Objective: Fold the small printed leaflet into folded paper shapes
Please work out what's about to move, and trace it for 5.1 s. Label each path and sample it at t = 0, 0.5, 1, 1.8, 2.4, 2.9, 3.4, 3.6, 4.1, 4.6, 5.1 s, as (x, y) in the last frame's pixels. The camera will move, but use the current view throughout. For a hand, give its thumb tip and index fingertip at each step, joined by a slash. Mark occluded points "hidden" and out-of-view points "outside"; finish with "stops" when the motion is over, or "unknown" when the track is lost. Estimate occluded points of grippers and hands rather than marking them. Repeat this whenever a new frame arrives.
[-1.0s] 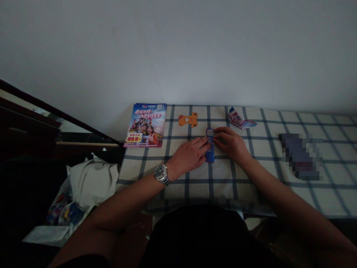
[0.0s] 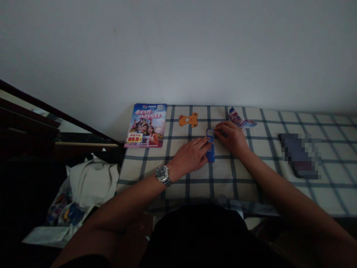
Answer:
right hand: (216, 132)/(214, 132) (213, 137)/(211, 136) (214, 145)/(210, 140) (213, 157)/(211, 142) (215, 151)/(211, 143) (214, 150)/(211, 142) (214, 149)/(211, 143) (214, 149)/(211, 143) (214, 145)/(212, 143) (214, 152)/(211, 143) (214, 155)/(211, 143)

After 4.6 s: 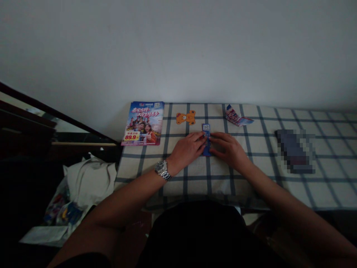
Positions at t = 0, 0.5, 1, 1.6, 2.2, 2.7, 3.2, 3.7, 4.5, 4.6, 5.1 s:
right hand: (211, 150)/(208, 140) (212, 153)/(208, 140) (211, 137)/(211, 137) (211, 125)/(210, 126) (212, 135)/(211, 134) (211, 145)/(209, 142) (211, 154)/(208, 143) (213, 148)/(208, 144) (211, 140)/(210, 138) (211, 140)/(210, 139) (211, 151)/(209, 142)

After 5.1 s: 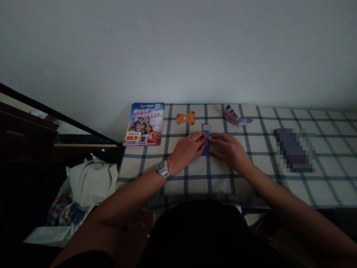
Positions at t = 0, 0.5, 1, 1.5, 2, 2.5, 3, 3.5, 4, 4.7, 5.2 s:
small blue folded printed leaflet: (206, 140) (206, 140) (207, 140) (206, 140) (206, 140) (204, 140) (202, 135) (201, 135) (202, 135) (205, 132) (205, 130)
left hand: (204, 146)/(207, 140) (204, 146)/(206, 140) (204, 147)/(207, 139) (204, 147)/(207, 139) (204, 147)/(207, 140) (202, 145)/(206, 139) (200, 142)/(202, 135) (199, 142)/(203, 138) (200, 140)/(201, 137) (198, 137)/(200, 136) (199, 138)/(203, 134)
right hand: (211, 150)/(209, 142) (211, 155)/(208, 142) (213, 139)/(211, 139) (211, 127)/(210, 128) (211, 124)/(209, 123) (210, 137)/(206, 132) (211, 139)/(208, 137) (209, 139)/(207, 137) (211, 138)/(208, 134) (206, 143)/(202, 137) (206, 140)/(202, 138)

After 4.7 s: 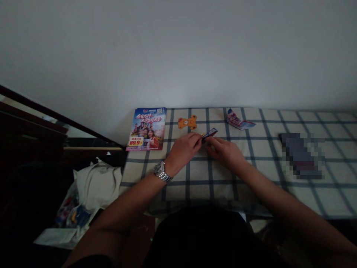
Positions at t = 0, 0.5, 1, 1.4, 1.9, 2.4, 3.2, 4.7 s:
small blue folded printed leaflet: (206, 136) (207, 135) (205, 135) (206, 134) (204, 138) (205, 139) (206, 140) (208, 145)
left hand: (200, 142)/(202, 141) (201, 143)/(204, 139) (198, 139)/(202, 137) (201, 140)/(204, 136) (198, 138)/(200, 138) (199, 138)/(198, 139) (198, 140)/(201, 135) (202, 149)/(207, 138)
right hand: (208, 148)/(204, 142) (208, 144)/(204, 143) (210, 145)/(207, 144) (209, 145)/(205, 144) (210, 147)/(207, 146) (212, 147)/(208, 145) (213, 146)/(208, 142) (214, 141)/(209, 139)

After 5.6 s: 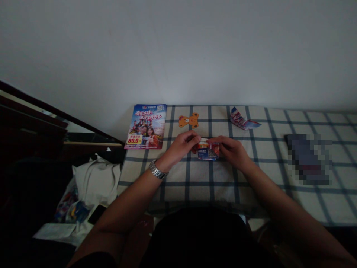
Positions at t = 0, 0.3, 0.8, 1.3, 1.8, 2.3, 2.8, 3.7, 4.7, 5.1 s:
small blue folded printed leaflet: (209, 150) (209, 148) (212, 150) (209, 144) (207, 139) stops
left hand: (203, 138)/(199, 143) (203, 138)/(199, 142) (206, 145)/(202, 146) (205, 143)/(201, 143) (201, 141)/(198, 143) (201, 146)/(197, 149) (203, 145)/(203, 135) (202, 142)/(206, 133) (199, 140)/(200, 138) (200, 140)/(201, 138)
right hand: (216, 144)/(208, 142) (215, 142)/(212, 139) (215, 142)/(212, 139) (219, 135)/(216, 132) (213, 142)/(214, 141) (213, 141)/(211, 141) (212, 142)/(210, 140) (210, 143)/(209, 134) stops

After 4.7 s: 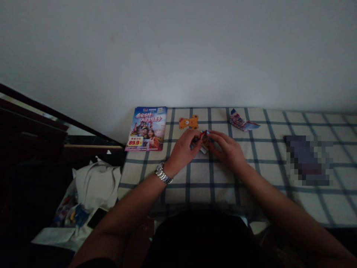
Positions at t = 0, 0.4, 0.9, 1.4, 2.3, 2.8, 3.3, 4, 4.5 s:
left hand: (200, 141)/(201, 140) (200, 142)/(201, 140) (201, 141)/(201, 139) (201, 141)/(201, 139) (203, 142)/(203, 140) (204, 145)/(205, 138) (203, 141)/(199, 130) (196, 136)/(199, 129) (200, 139)/(200, 138)
right hand: (211, 145)/(205, 136) (212, 144)/(207, 136) (211, 145)/(205, 137) (210, 146)/(203, 139) (212, 143)/(210, 136) (212, 143)/(211, 141) (214, 143)/(213, 141) (215, 148)/(213, 146) (216, 143)/(212, 142)

